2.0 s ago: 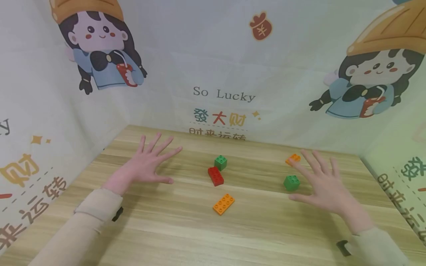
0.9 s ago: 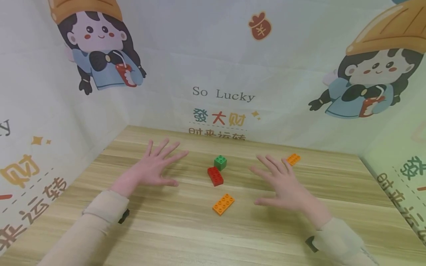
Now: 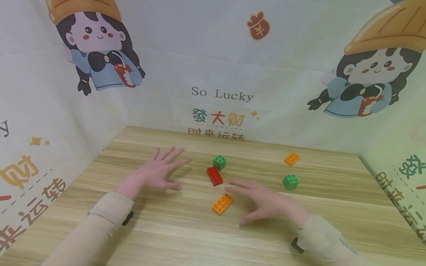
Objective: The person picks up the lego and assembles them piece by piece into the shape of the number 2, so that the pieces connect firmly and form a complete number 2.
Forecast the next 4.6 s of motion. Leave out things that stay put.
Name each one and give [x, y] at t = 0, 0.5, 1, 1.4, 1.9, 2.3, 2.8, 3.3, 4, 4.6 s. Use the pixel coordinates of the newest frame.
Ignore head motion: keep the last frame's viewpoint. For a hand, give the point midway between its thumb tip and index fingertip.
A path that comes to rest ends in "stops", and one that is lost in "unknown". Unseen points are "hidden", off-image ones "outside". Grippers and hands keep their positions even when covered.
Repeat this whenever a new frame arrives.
flat orange lego plate: [223, 204] [223, 204] [223, 204] [224, 205] [224, 204] [224, 204] [225, 204] [230, 203] [240, 199] [240, 197]
left hand: [183, 170] [187, 173] [191, 174] [197, 174] unknown
right hand: [226, 200] [223, 204] [224, 202] [223, 199] [223, 198] [223, 198] [224, 198] [229, 198] [240, 194] [240, 194]

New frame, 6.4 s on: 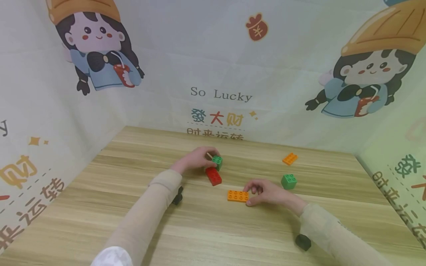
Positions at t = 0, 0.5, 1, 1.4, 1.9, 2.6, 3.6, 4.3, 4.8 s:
green square lego brick: [217, 163] [216, 158] [218, 160] [222, 164] [226, 171] [230, 181] [234, 189] stops
left hand: [213, 159] [212, 156] [216, 157] [218, 161] [223, 167] [225, 176] [228, 183] stops

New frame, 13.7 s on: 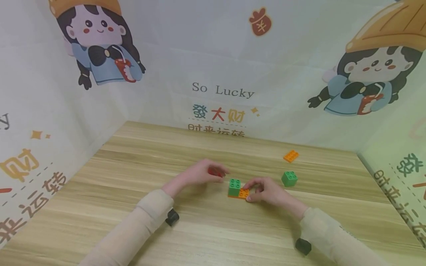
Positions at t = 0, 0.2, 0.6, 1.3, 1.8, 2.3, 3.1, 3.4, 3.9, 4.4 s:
left hand: [221, 174] [219, 171] [216, 168] [211, 169] [210, 169] [209, 171] [208, 173] [208, 173] [209, 169] [211, 168]

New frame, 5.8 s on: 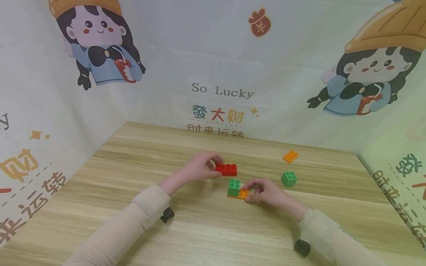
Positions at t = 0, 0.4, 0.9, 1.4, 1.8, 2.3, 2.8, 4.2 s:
red rectangular lego brick: [226, 170] [231, 172] [233, 175] [236, 177] [237, 178] [239, 179] [241, 181] [241, 183]
left hand: [217, 167] [221, 170] [223, 172] [225, 173] [226, 175] [228, 176] [230, 177] [227, 179]

